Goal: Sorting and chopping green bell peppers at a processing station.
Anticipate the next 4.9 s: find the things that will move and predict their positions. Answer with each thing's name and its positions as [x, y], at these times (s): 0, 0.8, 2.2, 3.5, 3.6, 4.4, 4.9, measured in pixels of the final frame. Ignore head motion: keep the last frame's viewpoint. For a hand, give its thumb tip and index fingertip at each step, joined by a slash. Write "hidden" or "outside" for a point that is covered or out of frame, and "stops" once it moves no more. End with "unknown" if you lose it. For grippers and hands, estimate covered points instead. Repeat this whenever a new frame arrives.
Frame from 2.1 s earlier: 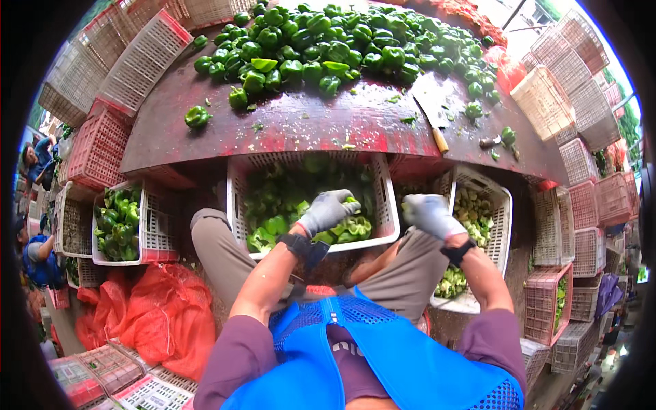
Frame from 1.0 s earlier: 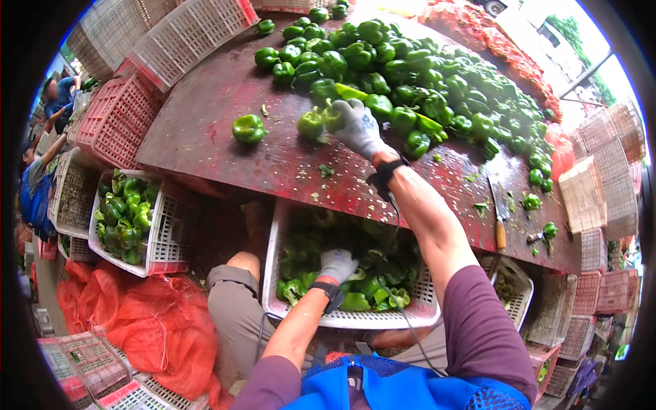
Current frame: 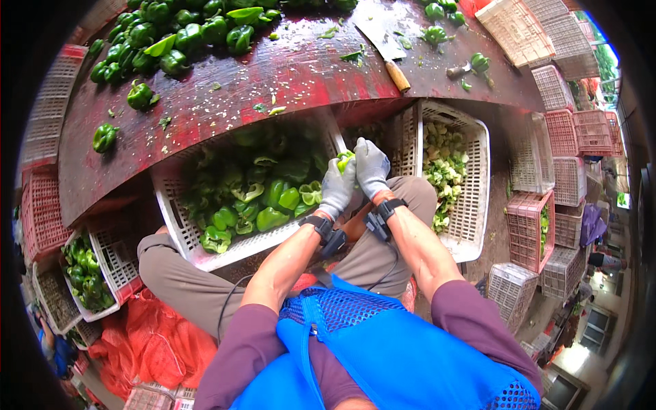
green bell pepper: [346, 162] [287, 157] [278, 157] [274, 171] [262, 174] hidden hidden
split green bell pepper: [246, 15] [246, 15] [246, 15] [246, 15] [246, 15] [249, 12] [213, 133]
left hand: [356, 161]/[343, 159] [288, 158]/[274, 147] [285, 172]/[284, 167] [277, 183]/[272, 177] [274, 184]/[269, 177] [279, 182]/[276, 174] [203, 134]/[226, 113]
right hand: [363, 142]/[359, 151] [291, 148]/[302, 141] [295, 149]/[301, 144] [356, 149]/[360, 124] [382, 141]/[389, 118] [266, 18]/[264, 8] [258, 141]/[239, 134]

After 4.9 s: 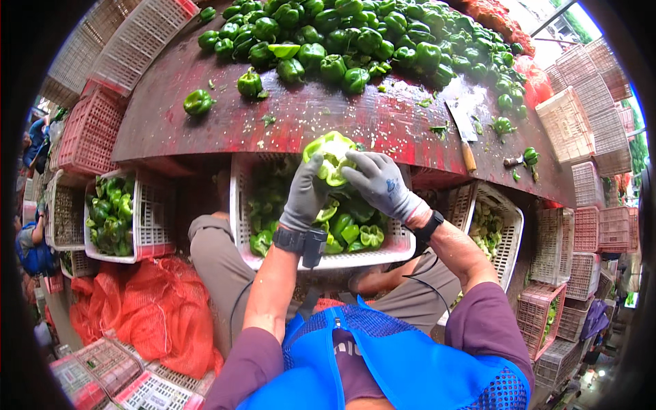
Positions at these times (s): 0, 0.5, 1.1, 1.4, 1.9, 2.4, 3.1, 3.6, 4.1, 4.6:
split green bell pepper: [330, 157] [343, 209] hidden hidden hidden hidden hidden hidden hidden hidden
broken green bell pepper: [379, 70] [379, 70] [379, 70] [379, 70] [369, 77] [367, 154] hidden hidden hidden hidden
green bell pepper: [356, 80] [356, 80] [356, 80] [356, 80] [356, 80] [356, 80] [356, 80] [341, 105] [342, 196] [326, 229]
green pepper piece: hidden hidden hidden hidden hidden [385, 97] [347, 202] hidden hidden hidden
left hand: [315, 154]/[333, 143] [345, 194]/[332, 175] [322, 209]/[308, 195] [322, 206]/[307, 203] [324, 205]/[312, 190] [319, 201]/[306, 188] [321, 209]/[307, 192] [323, 195]/[303, 184] [326, 176]/[342, 173] [287, 178]/[311, 179]
right hand: [357, 179]/[346, 167] [350, 189]/[343, 164] [447, 175]/[450, 148] [380, 87]/[374, 61] [375, 90]/[374, 78] [380, 128]/[382, 105] [355, 201]/[349, 184] [354, 113]/[345, 92] [344, 192]/[349, 176] [351, 245]/[356, 241]

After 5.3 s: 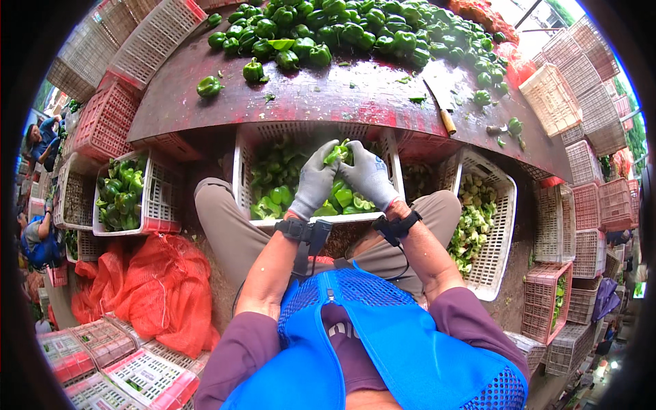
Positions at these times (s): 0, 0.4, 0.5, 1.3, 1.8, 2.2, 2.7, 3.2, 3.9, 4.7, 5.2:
green bell pepper: hidden hidden hidden hidden hidden [330, 33] [354, 72] [401, 175] [397, 172] [360, 168] [346, 162]
left hand: [337, 162]/[336, 144] [335, 171]/[339, 154] [336, 170]/[343, 157] [335, 165]/[338, 149] [321, 187]/[310, 175] [329, 192]/[318, 190] [324, 184]/[313, 177] [394, 168]/[394, 175] [402, 178]/[393, 179] [356, 162]/[363, 165] [338, 152]/[350, 158]
right hand: [337, 163]/[347, 145] [338, 169]/[343, 159] [339, 167]/[342, 161] [356, 143]/[355, 141] [432, 134]/[439, 117] [342, 38]/[336, 23] [354, 75]/[351, 65] [400, 158]/[401, 152] [406, 164]/[406, 169] [367, 160]/[362, 165] [373, 150]/[370, 146]

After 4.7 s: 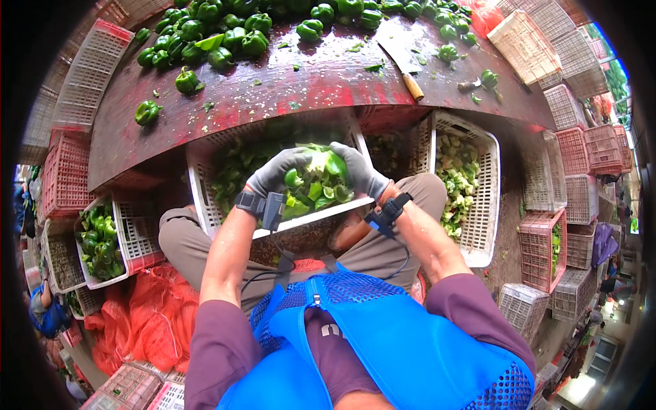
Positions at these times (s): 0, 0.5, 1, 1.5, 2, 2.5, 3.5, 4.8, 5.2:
green bell pepper: [320, 162] [303, 158] [314, 160] [307, 159] [320, 143] [376, 122] hidden hidden hidden
green bell pepper: [254, 43] [254, 43] [254, 43] [254, 43] [254, 43] [254, 43] [264, 38] [358, 160] [323, 147]
left hand: [313, 159]/[322, 159] [292, 150]/[307, 152] [315, 158]/[316, 164] [297, 160]/[299, 162] [311, 147]/[315, 145] [321, 152]/[310, 137] [273, 41]/[257, 33] [364, 160]/[359, 158] [305, 136]/[325, 138]
right hand: [326, 151]/[323, 156] [330, 139]/[326, 135] [321, 173]/[319, 160] [314, 146]/[312, 144] [313, 147]/[316, 138] [377, 129]/[384, 116] [340, 125]/[340, 118] [368, 143]/[369, 153] [354, 119]/[348, 133]

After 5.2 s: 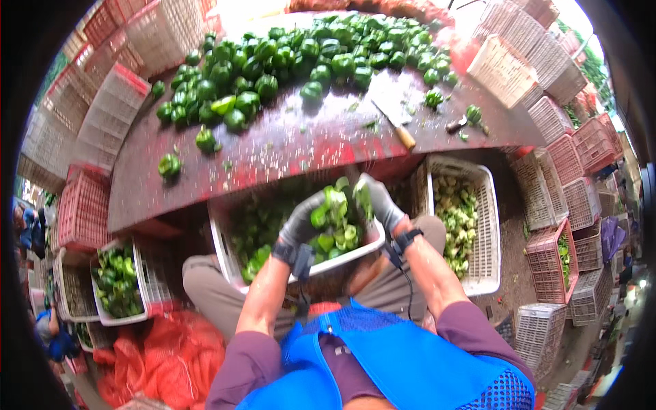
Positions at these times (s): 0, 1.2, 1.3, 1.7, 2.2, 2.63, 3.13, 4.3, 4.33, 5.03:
green bell pepper: [312, 93] [312, 93] [312, 93] [310, 94] [362, 188] [376, 213] [376, 211] [332, 212] [334, 213] hidden
left hand: [321, 194]/[338, 195] [320, 232]/[310, 212] [317, 233]/[308, 218] [316, 229]/[303, 228] [351, 206]/[342, 198] [384, 220]/[375, 219] [372, 209]/[368, 211] [335, 216]/[330, 218] [334, 219]/[329, 220] [404, 209]/[396, 173]
right hand: [361, 176]/[356, 189] [424, 185]/[431, 166] [391, 163]/[397, 139] [309, 105]/[310, 86] [367, 188]/[370, 174] [381, 200]/[383, 204] [379, 191]/[378, 200] [330, 212]/[333, 206] [330, 215]/[334, 209] [341, 218]/[344, 209]

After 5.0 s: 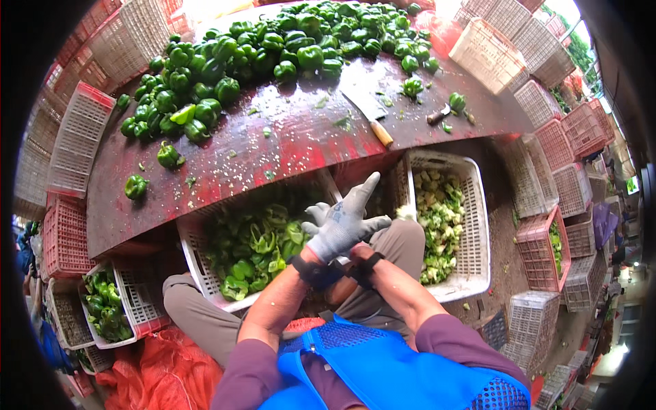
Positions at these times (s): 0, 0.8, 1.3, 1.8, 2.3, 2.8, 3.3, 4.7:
green bell pepper: [311, 57] [311, 55] [322, 178] [351, 225] [333, 217] [301, 221] [320, 215] [291, 226]
left hand: [379, 216]/[367, 175] [318, 234]/[316, 222] [301, 185]/[312, 180] [351, 221]/[347, 223] [339, 210]/[337, 207] [313, 221]/[307, 217] [300, 211]/[299, 214] [300, 238]/[288, 232]
right hand: [312, 223]/[315, 212] [302, 64]/[317, 47] [324, 167]/[310, 158] [351, 205]/[352, 207] [342, 196]/[343, 203] [320, 200]/[311, 210] [336, 182]/[322, 191] [300, 227]/[301, 213]

